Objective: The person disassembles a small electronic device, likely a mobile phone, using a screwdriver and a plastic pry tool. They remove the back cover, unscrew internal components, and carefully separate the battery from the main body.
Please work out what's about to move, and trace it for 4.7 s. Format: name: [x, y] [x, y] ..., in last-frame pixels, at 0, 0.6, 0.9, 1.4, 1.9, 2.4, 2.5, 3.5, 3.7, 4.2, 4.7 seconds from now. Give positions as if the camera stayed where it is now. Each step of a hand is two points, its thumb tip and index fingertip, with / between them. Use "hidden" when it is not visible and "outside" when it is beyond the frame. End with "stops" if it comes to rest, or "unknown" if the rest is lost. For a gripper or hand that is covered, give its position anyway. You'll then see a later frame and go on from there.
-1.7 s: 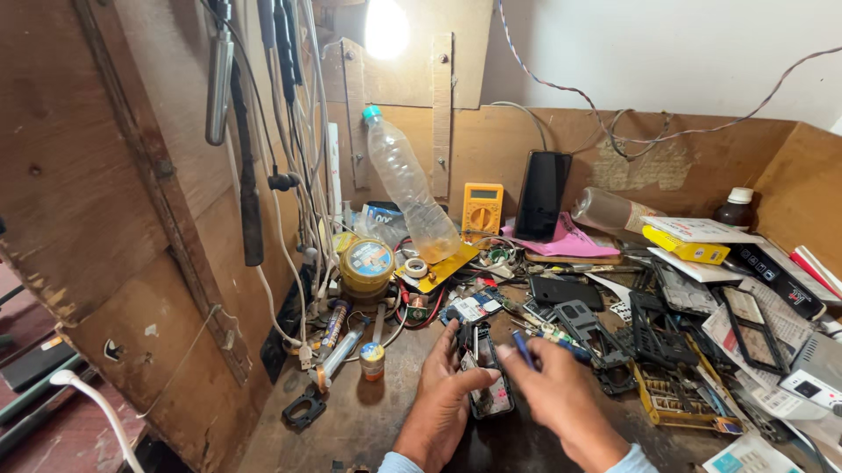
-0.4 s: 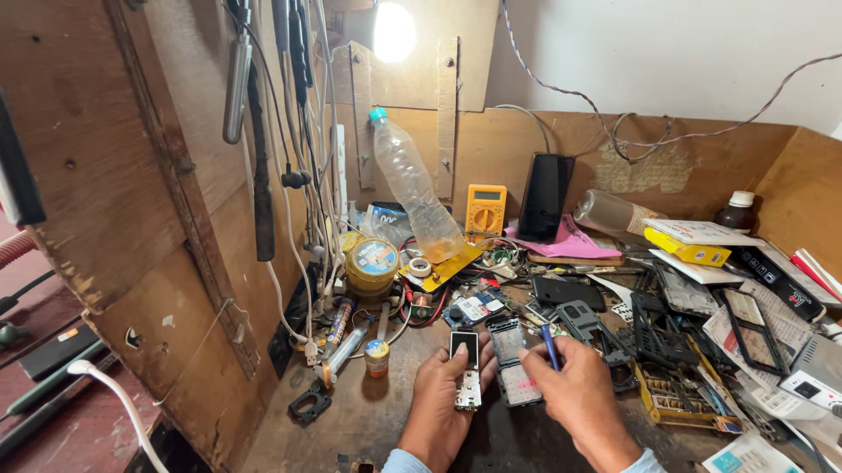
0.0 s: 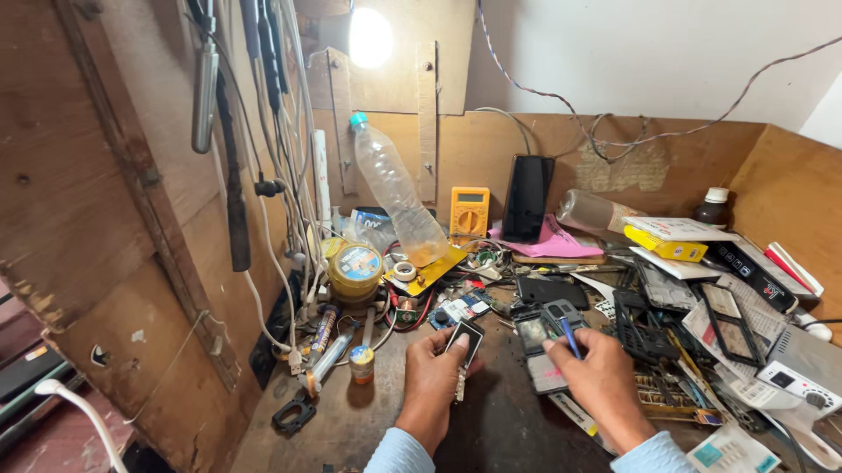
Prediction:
gray phone casing with keypad: [541, 352] [571, 336] stops
slim blue screwdriver: [571, 340] [598, 328] [603, 325] [506, 351] [503, 349] [495, 371] [504, 372] [530, 371] stops
left hand: [465, 337]/[469, 333] [468, 348]/[459, 338] [450, 363]/[439, 337] [458, 395]/[438, 342] [459, 399]/[440, 346] [457, 403]/[435, 340] [465, 404]/[438, 340] [457, 397]/[446, 365] [458, 392]/[444, 359] [465, 396]/[453, 351] [461, 395]/[445, 342]
right hand: [550, 344]/[559, 351] [580, 330]/[595, 334] [583, 329]/[597, 330] [476, 369]/[505, 355] [471, 367]/[501, 341] [461, 395]/[471, 358] [468, 397]/[477, 358] [495, 373]/[504, 365] [495, 357]/[501, 365] [500, 358]/[500, 350] [497, 358]/[503, 347]

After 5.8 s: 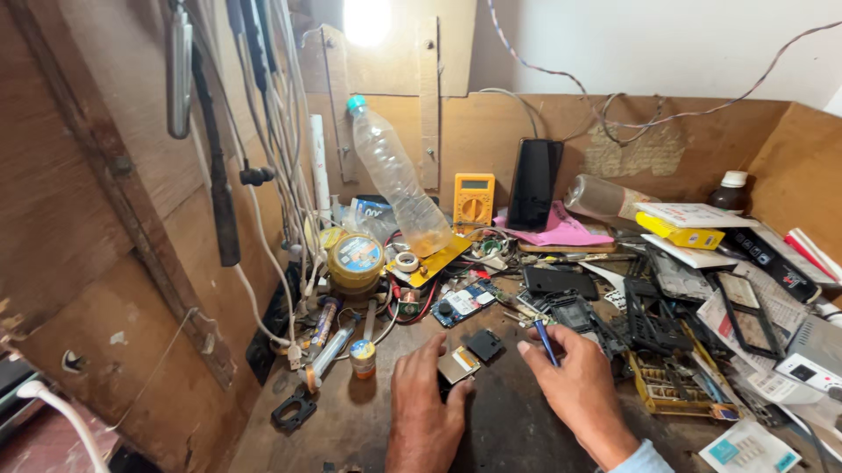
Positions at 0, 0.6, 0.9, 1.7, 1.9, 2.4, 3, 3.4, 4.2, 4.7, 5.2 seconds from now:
phone circuit board with screen: [468, 357] [471, 355] [471, 355] [470, 353] [471, 354] [473, 354] [448, 362] stops
slim blue screwdriver: [546, 344] [538, 367] [524, 368] [563, 359] [584, 372] [585, 382] [586, 397] stops
screwdriver with blue and cream handle: [541, 327] [541, 327] [541, 327] [541, 327] [541, 327] [541, 327] [534, 311] [542, 277] [418, 345] [418, 315] [453, 349]
small orange flux jar: [363, 360] [363, 360] [363, 360] [363, 360] [363, 360] [363, 360] [364, 359] [364, 358] [397, 362] stops
small yellow and blue jar lid: [362, 349] [362, 349] [362, 349] [362, 349] [362, 349] [362, 349] [363, 349] [364, 349] [397, 334] [418, 325] [397, 342]
left hand: [466, 386]/[442, 331] [452, 372]/[447, 347] [452, 371]/[448, 348] [461, 382]/[449, 354] [455, 382]/[447, 355] [454, 382]/[446, 354] [403, 370]/[383, 326] [376, 367]/[344, 324] [397, 384]/[377, 315] [390, 380]/[363, 315] [389, 374]/[393, 339]
right hand: [525, 345]/[534, 337] [518, 369]/[526, 365] [502, 366]/[500, 379] [554, 367]/[548, 364] [574, 381]/[575, 363] [545, 345]/[544, 335] [546, 328]/[550, 311] [543, 286]/[547, 267] [402, 362]/[419, 345] [415, 349]/[429, 314] [457, 356]/[450, 336]

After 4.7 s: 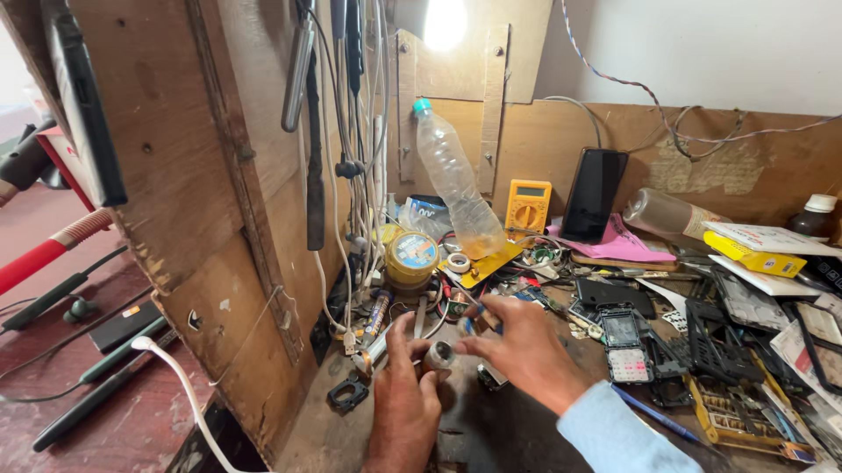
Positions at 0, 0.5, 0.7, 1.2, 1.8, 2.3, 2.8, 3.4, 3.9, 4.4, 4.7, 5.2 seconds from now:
phone circuit board with screen: [495, 372] [495, 372] [495, 372] [495, 372] [495, 372] [495, 372] [531, 359] stops
screwdriver with blue and cream handle: [471, 315] [509, 352] [485, 360] [484, 365] [508, 379] [559, 376] [554, 387] [550, 388] [556, 395] [556, 395] [554, 389] [549, 387]
small yellow and blue jar lid: [466, 326] [446, 341] stops
left hand: [431, 378]/[409, 311] [432, 371]/[438, 338] [425, 382]/[442, 338] [438, 387]/[451, 344] [436, 367]/[436, 333] [437, 370]/[418, 324] [509, 389]/[493, 346] [501, 386]/[491, 354] stops
right hand: [459, 350]/[474, 316] [503, 361]/[497, 341] [490, 367]/[484, 353] [491, 373]/[483, 361] [513, 377]/[508, 384] [561, 380]/[552, 375] [552, 390]/[553, 376] [548, 399]/[543, 372] [559, 410]/[554, 382] [557, 411]/[550, 383] [557, 408]/[553, 382] [553, 405]/[550, 382]

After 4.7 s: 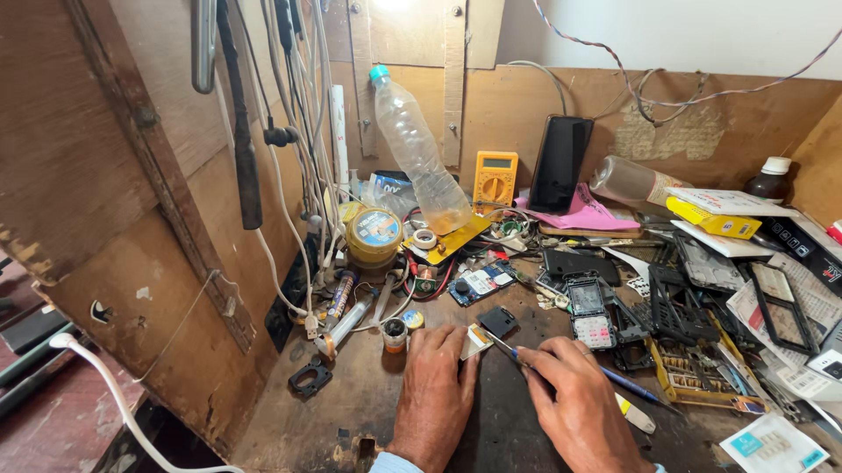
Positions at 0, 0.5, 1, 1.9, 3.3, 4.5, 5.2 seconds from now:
screwdriver with blue and cream handle: [522, 360] [518, 359] [518, 357] [534, 365] [532, 358] [537, 371] [524, 362]
right hand: [527, 378]/[523, 353] [524, 375]/[520, 353] [524, 375]/[520, 351] [541, 373]/[538, 355] [530, 353]/[537, 351] [534, 375]/[537, 361] [524, 374]/[524, 356]

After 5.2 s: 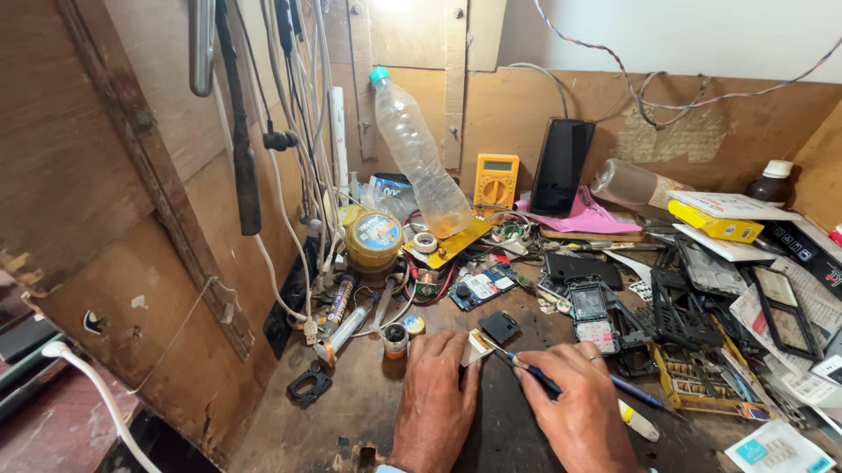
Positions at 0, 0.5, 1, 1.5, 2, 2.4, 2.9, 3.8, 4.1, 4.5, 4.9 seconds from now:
phone circuit board with screen: [483, 340] [483, 340] [484, 340] [482, 340] [483, 341] [484, 340] [482, 340] [483, 339] [476, 339] [469, 339] [465, 340]
screwdriver with blue and cream handle: [525, 367] [536, 375] [540, 383] [540, 378] [530, 367] [538, 368] [539, 370] [547, 379] [645, 356] [679, 369] [668, 361]
left hand: [475, 363]/[464, 332] [475, 366]/[463, 335] [474, 365]/[464, 334] [475, 364]/[463, 334] [475, 366]/[465, 333] [475, 365]/[465, 333] [475, 366]/[462, 335] [470, 367]/[461, 336] [463, 367]/[453, 329] [454, 367]/[444, 327] [452, 366]/[442, 326]
right hand: [525, 378]/[525, 361] [534, 386]/[534, 366] [536, 389]/[536, 369] [537, 386]/[540, 370] [534, 367]/[537, 361] [542, 367]/[546, 363] [539, 370]/[542, 365] [543, 375]/[548, 365] [644, 370]/[650, 359] [667, 377]/[683, 365] [671, 367]/[693, 355]

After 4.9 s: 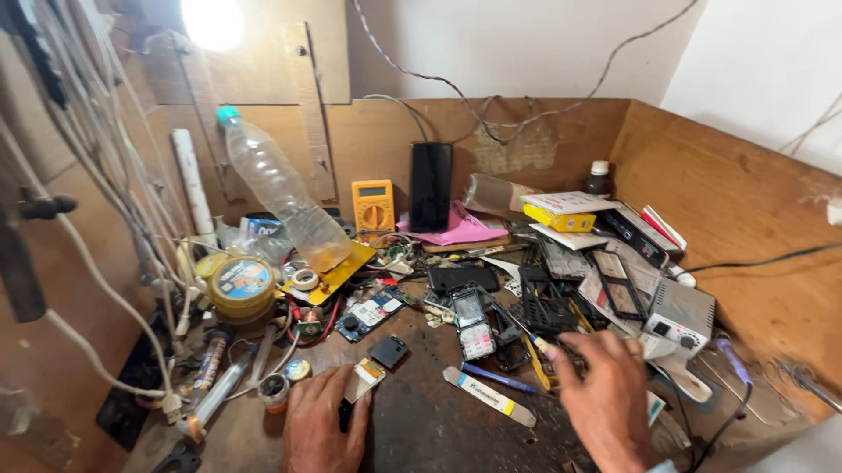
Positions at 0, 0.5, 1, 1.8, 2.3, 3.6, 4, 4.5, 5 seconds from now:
purple soldering iron: [732, 359] [738, 373] [630, 372] [467, 370] [467, 375] [470, 381] [470, 380] [469, 378] [490, 381]
left hand: [363, 399]/[347, 359] [362, 397]/[343, 365] [369, 401]/[352, 370] [370, 392]/[356, 357] [370, 391]/[338, 342] [371, 392]/[341, 343] [372, 393]/[341, 349] [371, 389]/[342, 346] [369, 384]/[339, 340]
right hand: [553, 350]/[568, 335] [747, 395]/[715, 348] [699, 358]/[693, 330] [452, 358]/[447, 353] [441, 368]/[436, 363] [440, 379]/[436, 371] [441, 378]/[436, 369] [440, 378]/[436, 368] [460, 370]/[463, 355]

